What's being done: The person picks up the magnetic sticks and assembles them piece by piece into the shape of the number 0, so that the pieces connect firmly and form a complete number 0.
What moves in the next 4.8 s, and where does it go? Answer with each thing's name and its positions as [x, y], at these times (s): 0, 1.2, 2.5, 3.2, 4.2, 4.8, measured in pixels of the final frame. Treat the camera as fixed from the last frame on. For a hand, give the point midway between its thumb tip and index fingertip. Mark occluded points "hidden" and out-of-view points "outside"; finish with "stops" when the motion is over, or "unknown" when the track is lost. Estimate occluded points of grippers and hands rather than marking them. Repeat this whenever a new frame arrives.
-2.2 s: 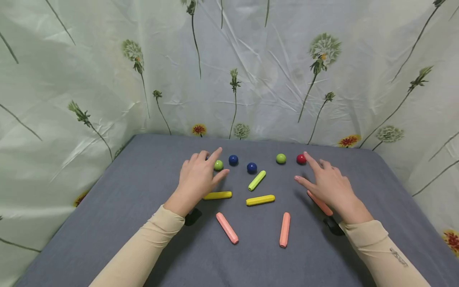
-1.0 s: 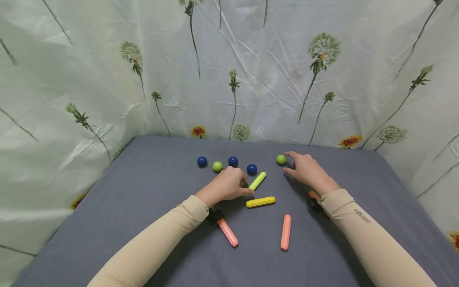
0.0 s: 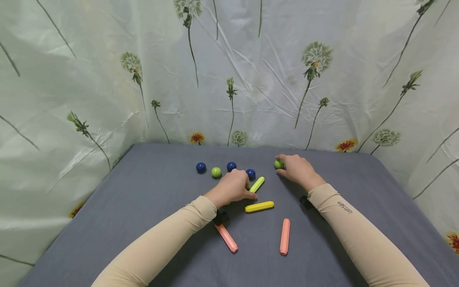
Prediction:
lime green magnetic stick: [256, 186] [264, 185] [268, 185] stops
green magnetic ball: [279, 164] [291, 178] [284, 185] stops
left hand: [248, 196] [253, 189] [257, 188] [256, 187] [257, 185] [255, 181]
right hand: [275, 165] [287, 180] [278, 187] stops

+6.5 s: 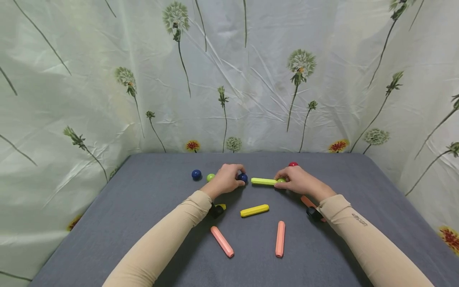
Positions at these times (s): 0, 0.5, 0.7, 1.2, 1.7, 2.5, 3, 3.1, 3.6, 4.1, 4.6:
left hand: [244, 180] [243, 181] [243, 181] [243, 181] [244, 179] [242, 176] [249, 198] [251, 203] [252, 212] [252, 217] [252, 219]
right hand: [273, 186] [269, 182] [268, 181] [268, 181] [269, 181] [271, 181] [268, 181] [266, 181] [249, 178] [242, 178] [242, 179]

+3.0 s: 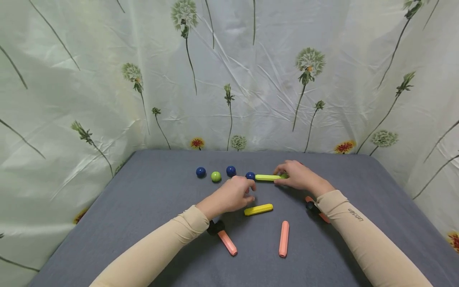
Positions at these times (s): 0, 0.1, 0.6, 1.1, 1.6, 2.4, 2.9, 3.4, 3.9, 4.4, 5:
yellow magnetic stick: [258, 210] [258, 210] [259, 209] [259, 214] [259, 214] [259, 215] [258, 215] [258, 215] [259, 214] [259, 214] [247, 199]
left hand: [253, 197] [256, 202] [256, 211] [256, 217] [257, 219] [256, 219] [256, 220] [256, 219] [257, 218] [259, 219] [247, 203]
right hand: [273, 180] [271, 180] [254, 177] [247, 177] stops

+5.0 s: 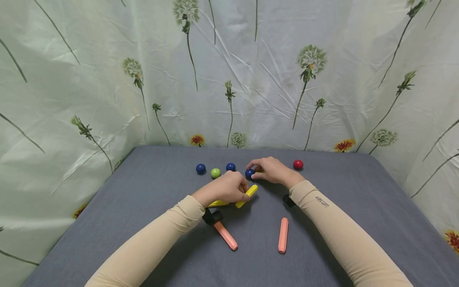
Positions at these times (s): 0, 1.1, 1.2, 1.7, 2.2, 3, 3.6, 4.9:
yellow magnetic stick: [247, 196] [245, 189] [246, 189] [249, 188] stops
left hand: [247, 200] [243, 193] [244, 193] [247, 192] [249, 191] [230, 173] [219, 168] [217, 174]

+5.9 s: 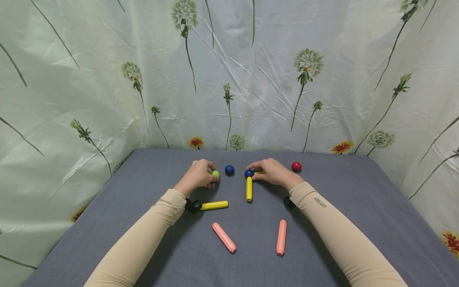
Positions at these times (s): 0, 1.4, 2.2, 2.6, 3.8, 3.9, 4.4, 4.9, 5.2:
green magnetic ball: [215, 175] [236, 198] [243, 208] [245, 207] [246, 206] stops
left hand: [216, 178] [238, 201] [244, 212] [244, 211] [246, 211] stops

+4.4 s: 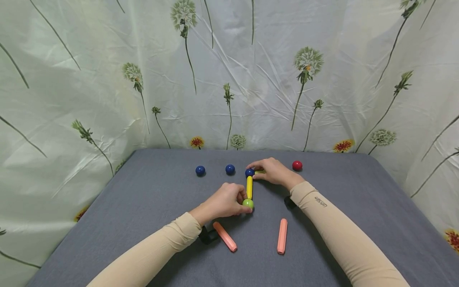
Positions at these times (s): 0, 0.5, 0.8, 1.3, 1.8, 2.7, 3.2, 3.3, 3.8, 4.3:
pink magnetic stick: [225, 237] [225, 237] [225, 237] [225, 237] [225, 236] [212, 235] stops
left hand: [247, 209] [247, 207] [247, 207] [240, 220] [224, 239] [210, 239] [209, 226] [208, 216] [213, 202] [214, 207]

